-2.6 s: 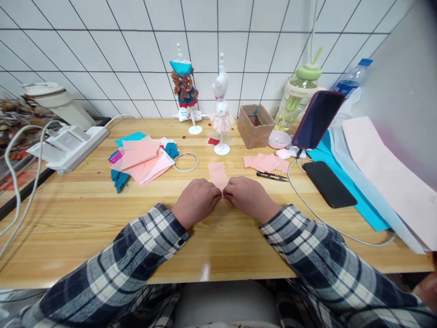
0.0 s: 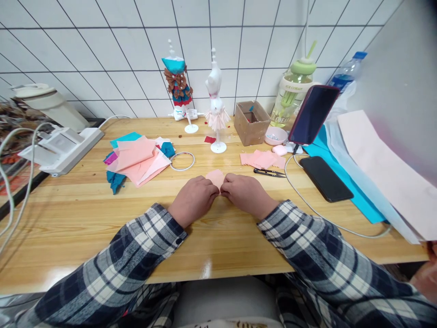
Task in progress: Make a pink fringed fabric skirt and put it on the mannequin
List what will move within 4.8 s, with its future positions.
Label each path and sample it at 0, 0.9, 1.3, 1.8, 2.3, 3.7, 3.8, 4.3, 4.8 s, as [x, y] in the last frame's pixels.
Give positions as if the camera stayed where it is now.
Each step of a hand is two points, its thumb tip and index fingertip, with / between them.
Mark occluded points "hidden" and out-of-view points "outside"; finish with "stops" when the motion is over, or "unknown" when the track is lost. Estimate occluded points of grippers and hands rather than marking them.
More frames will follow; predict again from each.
small pleated pink fabric piece: [216, 179] [220, 181] [219, 182] [220, 187] [220, 187] [220, 194] [220, 194] [219, 193] [219, 190]

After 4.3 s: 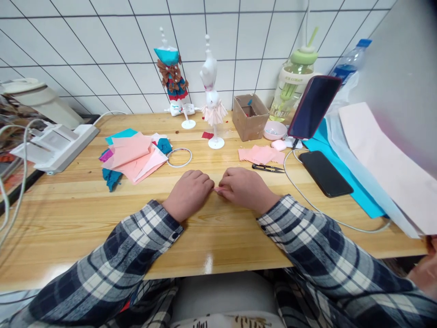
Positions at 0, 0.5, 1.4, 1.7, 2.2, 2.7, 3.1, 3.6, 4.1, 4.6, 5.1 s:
small pleated pink fabric piece: [216, 190] [216, 187] [214, 169] [210, 170] [214, 180] [214, 177] [212, 182] [213, 180] [212, 181] [210, 182] [212, 178]
left hand: [211, 189]/[210, 191] [214, 188]/[212, 191] [216, 173]/[215, 170] [211, 169]/[212, 168] [215, 183]/[205, 172] [217, 182]/[217, 177] [220, 191]/[217, 177] [215, 180]/[214, 183] [215, 185]/[215, 184] [214, 183]/[212, 187] [216, 177]/[211, 183]
right hand: [219, 190]/[221, 187] [218, 188]/[218, 189] [215, 173]/[215, 174] [214, 174]/[213, 172] [212, 184]/[213, 182] [216, 177]/[220, 181] [217, 177]/[220, 181] [213, 180]/[215, 182] [247, 165]/[245, 166] [238, 173]/[238, 175] [216, 177]/[215, 181]

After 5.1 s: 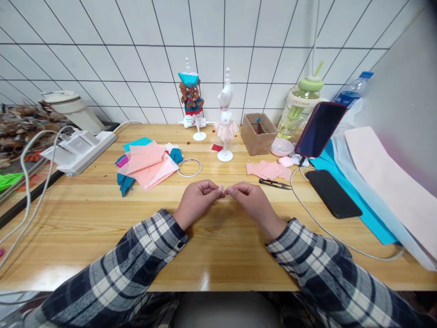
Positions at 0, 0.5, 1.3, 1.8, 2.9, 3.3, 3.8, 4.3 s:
small pleated pink fabric piece: [223, 190] [225, 192] [223, 192] [226, 194] [230, 211] [224, 205] [224, 194] [224, 190]
left hand: [227, 190]/[221, 195] [227, 192]/[223, 195] [226, 191]/[225, 194] [226, 193]/[226, 195] [227, 214]/[232, 217] [222, 205]/[221, 209] [224, 193]/[224, 195] [223, 192]/[224, 191]
right hand: [227, 190]/[225, 193] [223, 192]/[225, 197] [224, 192]/[226, 198] [224, 192]/[229, 199] [231, 206]/[229, 209] [228, 203]/[230, 205] [228, 197]/[225, 197] [229, 194]/[227, 193]

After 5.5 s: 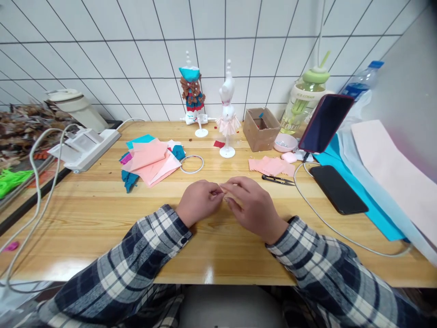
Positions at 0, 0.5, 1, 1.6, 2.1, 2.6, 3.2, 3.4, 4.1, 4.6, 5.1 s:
left hand: [223, 195]/[222, 199] [227, 195]/[226, 201] [228, 194]/[226, 201] [230, 194]/[223, 181] [229, 191]/[224, 177] [229, 191]/[224, 178] [228, 191]/[226, 193] [226, 187]/[226, 191] [223, 181]/[219, 186] [233, 200]/[228, 188] [222, 187]/[223, 186]
right hand: [230, 198]/[224, 189] [225, 194]/[225, 193] [234, 195]/[231, 194] [229, 191]/[230, 192] [228, 191]/[232, 194] [229, 192]/[232, 196] [229, 192]/[233, 197] [230, 192]/[233, 197] [231, 187]/[233, 193] [232, 185]/[234, 191] [234, 192]/[230, 177]

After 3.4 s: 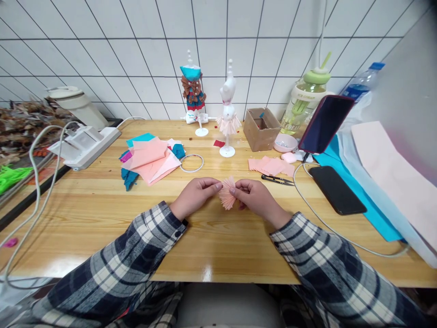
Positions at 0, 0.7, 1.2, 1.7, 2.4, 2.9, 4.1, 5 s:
small pleated pink fabric piece: [227, 193] [226, 186] [227, 184] [218, 188] [226, 194] stops
left hand: [225, 186]/[225, 190] [222, 180]/[219, 185] [232, 199]/[227, 187] [221, 186]/[222, 185] [229, 190]/[225, 196] [229, 192]/[228, 186] [229, 202]/[227, 186] [188, 175]/[188, 173]
right hand: [229, 191]/[232, 196] [231, 186]/[232, 192] [231, 184]/[234, 190] [234, 191]/[230, 176] [229, 190]/[230, 190] [229, 188]/[229, 195] [229, 190]/[227, 190] [232, 199]/[229, 190]

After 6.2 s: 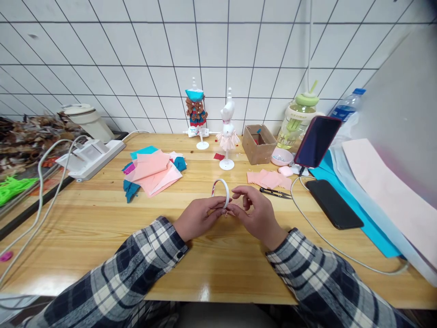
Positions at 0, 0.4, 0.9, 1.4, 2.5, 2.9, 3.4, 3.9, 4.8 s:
thin white tape roll: [221, 194] [217, 195] [218, 195] [214, 190] [193, 181] stops
short white tape strip: hidden hidden hidden [232, 204] [228, 197] [228, 195] [228, 198] [226, 196] hidden
left hand: [225, 211]/[235, 202] [225, 212]/[233, 210] [222, 207]/[228, 209] [207, 188]/[210, 197] [225, 202]/[228, 206] [224, 204]/[232, 200] [227, 206]/[233, 204] [226, 204]/[231, 202] [222, 202]/[225, 205]
right hand: [230, 205]/[232, 193] [229, 206]/[232, 206] [235, 199]/[234, 202] [237, 204]/[236, 208] [236, 196]/[241, 187] [233, 202]/[229, 200] [232, 202]/[231, 203] [230, 204]/[226, 201] [228, 207]/[222, 204]

